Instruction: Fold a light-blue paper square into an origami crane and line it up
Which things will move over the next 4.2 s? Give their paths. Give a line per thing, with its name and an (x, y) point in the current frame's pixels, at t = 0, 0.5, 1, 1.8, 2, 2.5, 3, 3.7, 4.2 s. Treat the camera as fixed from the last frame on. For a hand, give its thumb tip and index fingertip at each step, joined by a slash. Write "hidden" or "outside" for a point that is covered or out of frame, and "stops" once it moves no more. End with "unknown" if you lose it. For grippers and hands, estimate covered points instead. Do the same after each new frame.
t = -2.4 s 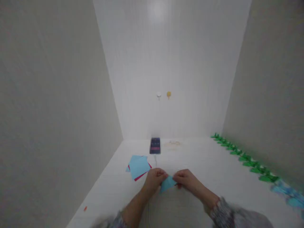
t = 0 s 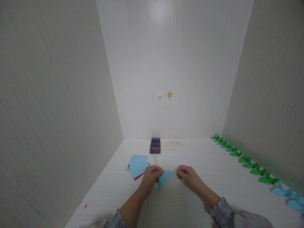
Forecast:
folded light-blue origami paper: (164, 178) (168, 177) (170, 173) (170, 177) (170, 174) stops
left hand: (164, 170)/(162, 173) (165, 169)/(167, 173) (165, 169)/(166, 171) (169, 175)/(168, 178) (167, 173)/(168, 175) (167, 173)/(165, 173) (168, 173)/(166, 173) (166, 170)/(166, 172) (166, 170)/(166, 172)
right hand: (178, 172)/(179, 176) (170, 174)/(171, 176) (169, 174)/(168, 175) (169, 175)/(169, 180) (171, 173)/(173, 179) (171, 175)/(173, 180) (167, 179)/(168, 177) (169, 174)/(169, 175) (169, 174)/(169, 175)

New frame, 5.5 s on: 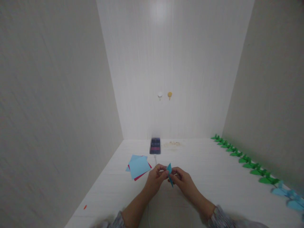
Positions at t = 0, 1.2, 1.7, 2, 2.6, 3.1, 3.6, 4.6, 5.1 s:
folded light-blue origami paper: (170, 174) (174, 181) (174, 181) (172, 181) (171, 181) (171, 182) (168, 178) (172, 180) (171, 186)
left hand: (168, 172)/(167, 171) (169, 174)/(171, 176) (168, 173)/(170, 174) (168, 172)/(167, 175) (170, 175)/(170, 174) (169, 174)/(169, 176) (164, 169)/(165, 173) (170, 176)/(169, 177) (169, 175)/(168, 176)
right hand: (171, 175)/(169, 173) (174, 179)/(168, 174) (175, 176)/(170, 172) (176, 170)/(171, 172) (171, 175)/(170, 176) (172, 174)/(170, 178) (175, 172)/(174, 175) (172, 173)/(174, 176) (170, 177)/(173, 180)

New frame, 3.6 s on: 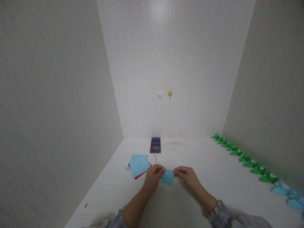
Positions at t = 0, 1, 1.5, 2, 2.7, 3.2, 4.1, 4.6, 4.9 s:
folded light-blue origami paper: (168, 177) (172, 179) (171, 185) (168, 171) (169, 173) (169, 172) (169, 178) (170, 181) (170, 182)
left hand: (164, 168)/(165, 172) (170, 175)/(170, 176) (169, 174)/(168, 175) (162, 165)/(162, 168) (168, 172)/(165, 164) (167, 170)/(167, 163) (168, 173)/(169, 171) (169, 176)/(168, 174) (171, 175)/(169, 174)

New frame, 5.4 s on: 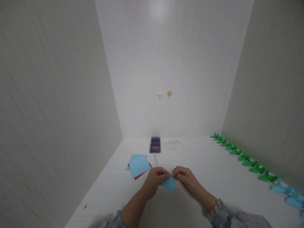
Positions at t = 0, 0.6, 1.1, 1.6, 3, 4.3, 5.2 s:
folded light-blue origami paper: (169, 182) (170, 183) (171, 186) (171, 186) (171, 191) (171, 187) (169, 186)
left hand: (170, 175)/(169, 176) (170, 176)/(169, 177) (172, 179)/(172, 180) (172, 179)/(171, 180) (173, 182)/(171, 182) (171, 183)/(167, 173) (169, 184)/(165, 172)
right hand: (175, 176)/(174, 177) (174, 172)/(175, 179) (176, 179)/(176, 183) (176, 175)/(175, 184) (174, 184)/(175, 187) (175, 183)/(176, 186) (177, 179)/(177, 183)

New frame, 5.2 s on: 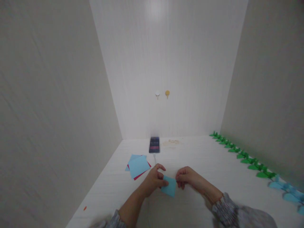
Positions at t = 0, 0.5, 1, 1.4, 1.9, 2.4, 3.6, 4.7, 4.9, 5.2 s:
folded light-blue origami paper: (169, 186) (170, 188) (170, 189) (171, 191) (168, 185) (169, 181) (167, 174) (169, 175) stops
left hand: (169, 184)/(165, 171) (170, 186)/(166, 174) (171, 188)/(166, 176) (171, 189)/(167, 176) (167, 183)/(162, 172) (168, 179)/(164, 170) (166, 169)/(163, 173) (164, 166)/(165, 172) (165, 168)/(165, 172) unknown
right hand: (177, 178)/(177, 183) (176, 181)/(176, 188) (175, 183)/(176, 188) (173, 184)/(175, 187) (178, 174)/(179, 180) (175, 171)/(175, 179) (172, 173)/(174, 173) (171, 174)/(167, 170) stops

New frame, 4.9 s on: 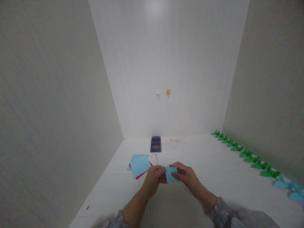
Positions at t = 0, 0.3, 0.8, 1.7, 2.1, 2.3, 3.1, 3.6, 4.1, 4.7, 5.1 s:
right hand: (173, 174)/(170, 168) (173, 174)/(169, 170) (173, 175)/(169, 172) (173, 175)/(167, 173) (173, 176)/(167, 176) (174, 177)/(167, 176) (172, 170)/(173, 171) (171, 172)/(173, 173) (172, 172)/(174, 170) (174, 168)/(175, 163) (171, 171)/(173, 176)

